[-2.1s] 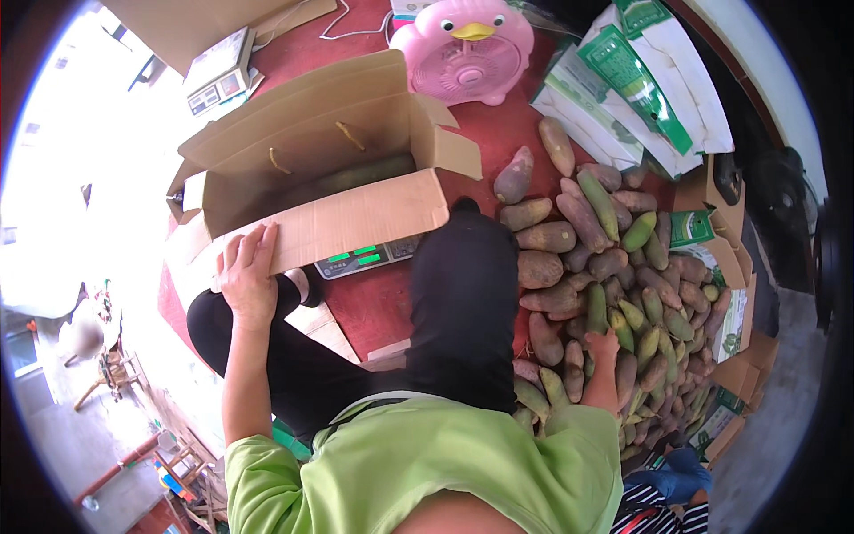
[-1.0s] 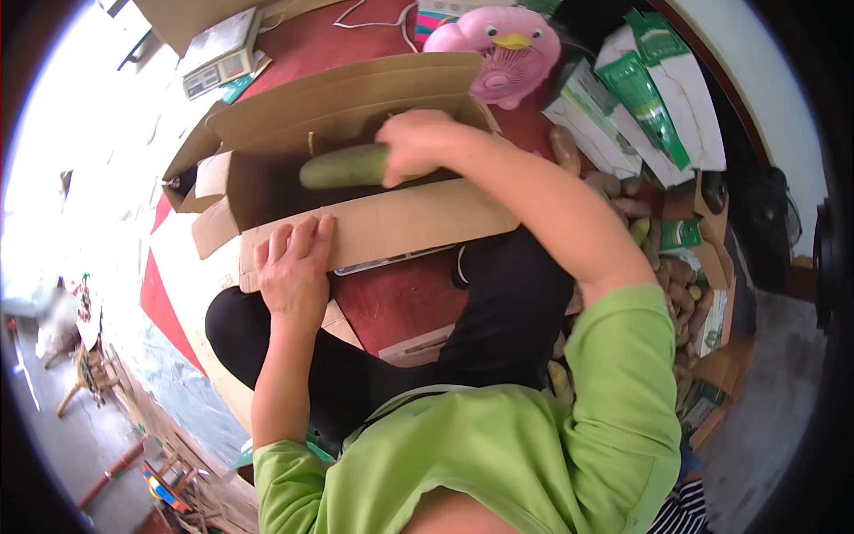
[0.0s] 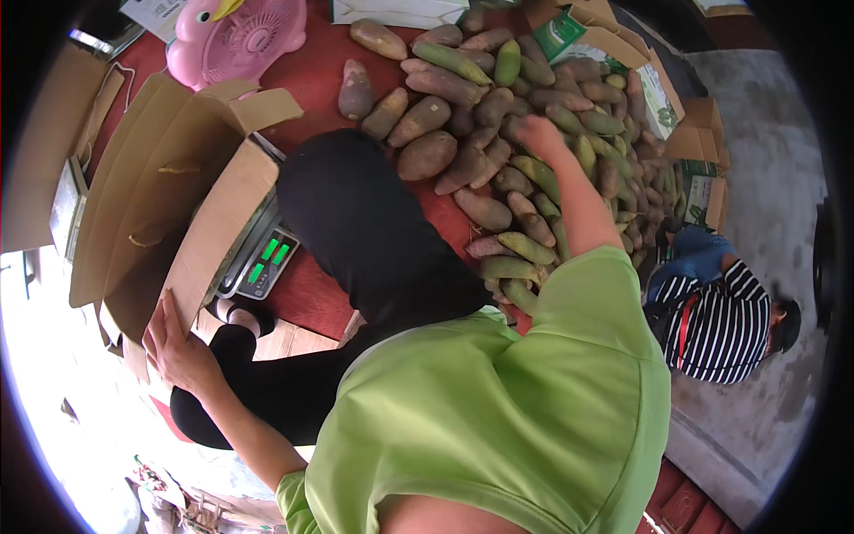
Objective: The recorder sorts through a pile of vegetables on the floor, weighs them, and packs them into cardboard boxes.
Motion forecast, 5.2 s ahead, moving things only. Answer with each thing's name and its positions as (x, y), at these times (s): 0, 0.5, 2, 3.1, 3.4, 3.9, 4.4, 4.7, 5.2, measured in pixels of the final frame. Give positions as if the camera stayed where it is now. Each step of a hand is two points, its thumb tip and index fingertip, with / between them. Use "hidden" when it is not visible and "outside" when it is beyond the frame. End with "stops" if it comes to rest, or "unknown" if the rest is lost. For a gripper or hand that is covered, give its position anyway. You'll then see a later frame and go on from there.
open cardboard box with yellow handles: (173, 214) (171, 206) (176, 228) (154, 259) (153, 269) (153, 268) (152, 268) (151, 269) (170, 241)
dark green radish: hidden hidden (489, 166) (163, 245) (199, 241) (207, 229) (196, 248) hidden hidden
left hand: (177, 324)/(166, 289) (172, 325)/(159, 291) (188, 334)/(172, 295) (195, 318)/(179, 293) (200, 322)/(181, 296) (201, 323)/(179, 294) (197, 322)/(177, 293) (195, 323)/(177, 294) (182, 327)/(171, 294)
right hand: (517, 134)/(522, 128) (554, 209)/(569, 202) (508, 173)/(502, 144) (180, 245)/(157, 231) (216, 240)/(196, 225) (227, 216)/(210, 205) (213, 240)/(197, 232) (189, 269)/(174, 260) (167, 117)/(157, 96)

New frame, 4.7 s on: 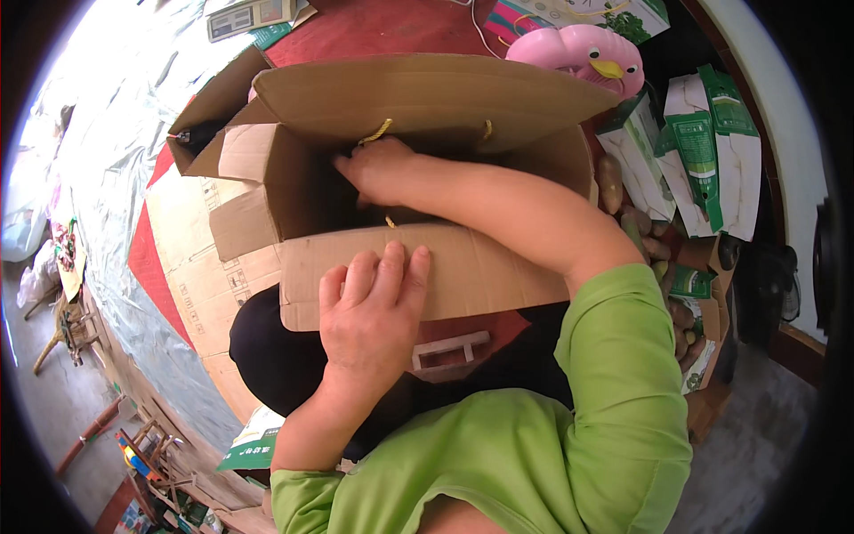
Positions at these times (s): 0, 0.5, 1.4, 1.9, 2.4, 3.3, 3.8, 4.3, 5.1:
open cardboard box with yellow handles: (407, 190) (457, 196) (463, 189) (446, 203) (451, 195) (461, 206) (457, 188) (454, 176) (459, 196)
slender green radish: hidden hidden hidden hidden (633, 294) (478, 177) stops
left hand: (401, 290)/(417, 250) (377, 276)/(407, 239) (357, 269)/(396, 233) (379, 273)/(411, 240) (392, 277)/(416, 245) (375, 275)/(406, 242) (353, 260)/(393, 225) (346, 253)/(390, 220) (365, 279)/(406, 242)
right hand: (366, 195)/(356, 169) (617, 161)/(613, 122) (547, 391)/(555, 377) (549, 397)/(557, 384) (629, 314)/(646, 293) (588, 190)/(590, 146) (591, 336)/(597, 327) (574, 388)/(584, 380) (567, 385)/(585, 369)

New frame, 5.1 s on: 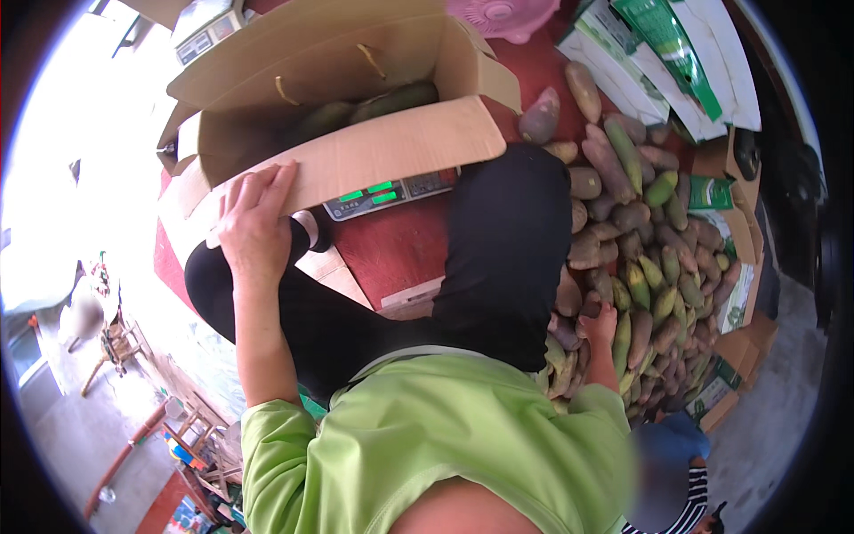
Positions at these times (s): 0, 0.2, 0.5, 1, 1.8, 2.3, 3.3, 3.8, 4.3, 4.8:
open cardboard box with yellow handles: (334, 113) (323, 110) (322, 109) (314, 119) (338, 116) (341, 120) (316, 115) (309, 122) (322, 135) (330, 119)
stout brown radish: (591, 304) (602, 273) (645, 144) (423, 84) stops
thick green radish: hidden hidden hidden hidden hidden hidden (625, 159) (321, 26) (326, 122) (326, 122)
left hand: (269, 203)/(291, 163) (274, 206)/(290, 167) (285, 202)/(296, 167) (284, 201)/(295, 171) (271, 190)/(292, 157) (271, 198)/(291, 163) (292, 203)/(302, 175) (294, 197)/(302, 174) (289, 198)/(301, 170) (273, 193)/(290, 165)
right hand: (583, 321)/(602, 301) (598, 280)/(621, 262) (650, 172)/(681, 137) (469, 54)/(471, 8) (567, 307)/(575, 297) (535, 348)/(538, 324) (618, 209)/(641, 174) (292, 71)/(248, 23) (353, 39)/outside (601, 236)/(610, 220)

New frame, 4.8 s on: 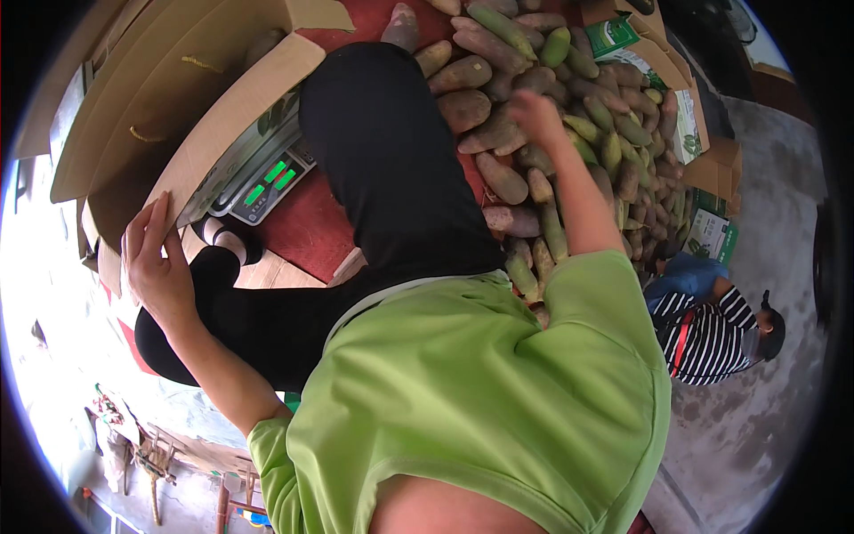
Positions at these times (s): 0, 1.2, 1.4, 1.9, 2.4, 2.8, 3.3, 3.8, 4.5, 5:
open cardboard box with yellow handles: (180, 133) (193, 133) (190, 133) (185, 131) (182, 132) (180, 135) (178, 142) (179, 148) (181, 120) (192, 119)
tapered reddish-brown radish: (487, 136) (507, 143) (510, 135) (482, 47) outside (180, 106) (150, 165) stops
left hand: (165, 226)/(164, 193) (178, 220)/(172, 189) (179, 231)/(172, 199) (182, 224)/(176, 194) (192, 224)/(185, 199) (194, 222)/(186, 199) (192, 226)/(184, 199) (186, 223)/(181, 200) (135, 236)/(133, 219) (118, 239)/(116, 225)
right hand: (509, 111)/(512, 93) (500, 127)/(517, 132) (489, 126)/(513, 129) (488, 71)/(514, 40) outside (188, 112)/(141, 98) (150, 156)/(117, 169) (130, 116)/(106, 111) (517, 142)/(516, 131) (500, 227)/(501, 216)

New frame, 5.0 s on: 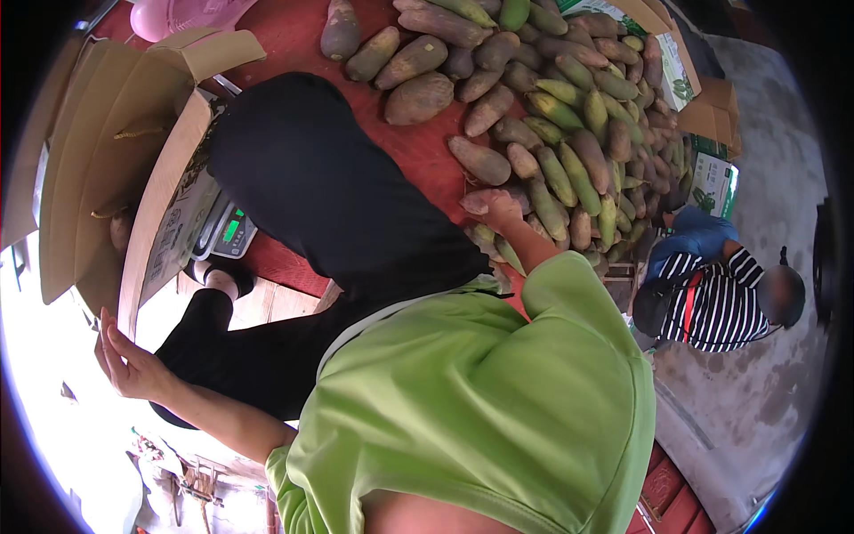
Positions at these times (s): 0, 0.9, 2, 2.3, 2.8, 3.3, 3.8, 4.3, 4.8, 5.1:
open cardboard box with yellow handles: (133, 187) (133, 187) (133, 205) (137, 216) stops
long pale green radish: hidden hidden (116, 138) (138, 200) stops
left hand: (109, 331)/(104, 318) (115, 320)/(106, 312) (122, 316)/(113, 312) (118, 319)/(110, 313) (109, 332)/(108, 321) (105, 338)/(101, 326) (105, 327)/(99, 320) (105, 324)/(99, 314) (101, 382)/(90, 374) (145, 353)/(104, 342)
right hand: (487, 208)/(487, 196) (529, 199)/(541, 178) (91, 85)/(83, 52) outside (525, 118)/(526, 110) (531, 153)/(534, 147) (517, 146)/(526, 130) (516, 159)/(515, 134) (441, 71)/(436, 59) outside

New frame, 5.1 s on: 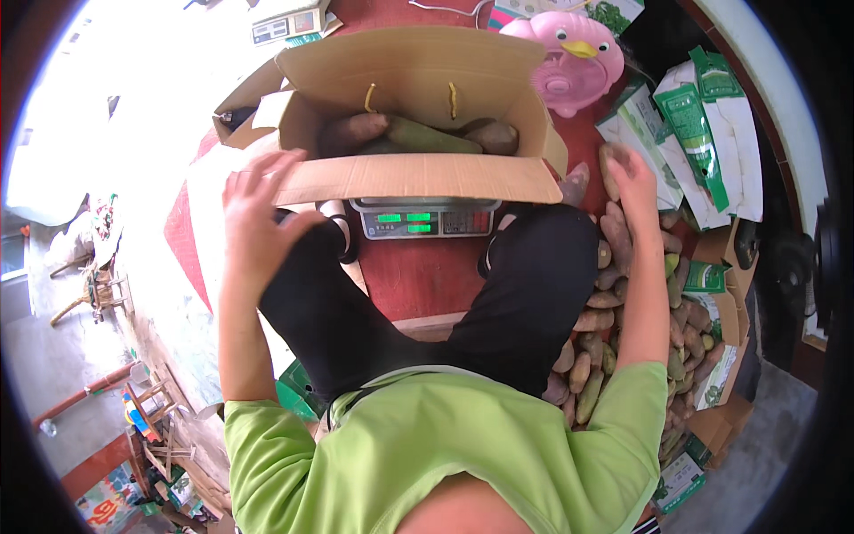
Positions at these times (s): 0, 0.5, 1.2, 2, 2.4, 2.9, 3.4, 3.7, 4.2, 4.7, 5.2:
open cardboard box with yellow handles: (414, 127) (397, 128) (359, 120) (185, 298) (232, 374) (244, 357) hidden hidden hidden hidden hidden
left hand: (304, 207)/(296, 153) (332, 201)/(342, 184) (270, 151)/(265, 149) (164, 362)/(163, 362) (208, 419)/(206, 414) (205, 313)/(203, 302) (371, 217)/(381, 208) (443, 210)/(458, 204) (432, 184)/(438, 178) (428, 169)/(435, 163) (429, 167)/(435, 163)
right hand: (609, 161)/(610, 146) (536, 54)/(534, 29) outside (180, 240)/(179, 229) (212, 338)/(212, 330) (307, 106)/(310, 98) (650, 162)/(667, 152) (694, 155)/(720, 130) (726, 110)/(725, 81) (701, 117)/(720, 87) (715, 114)/(729, 86)

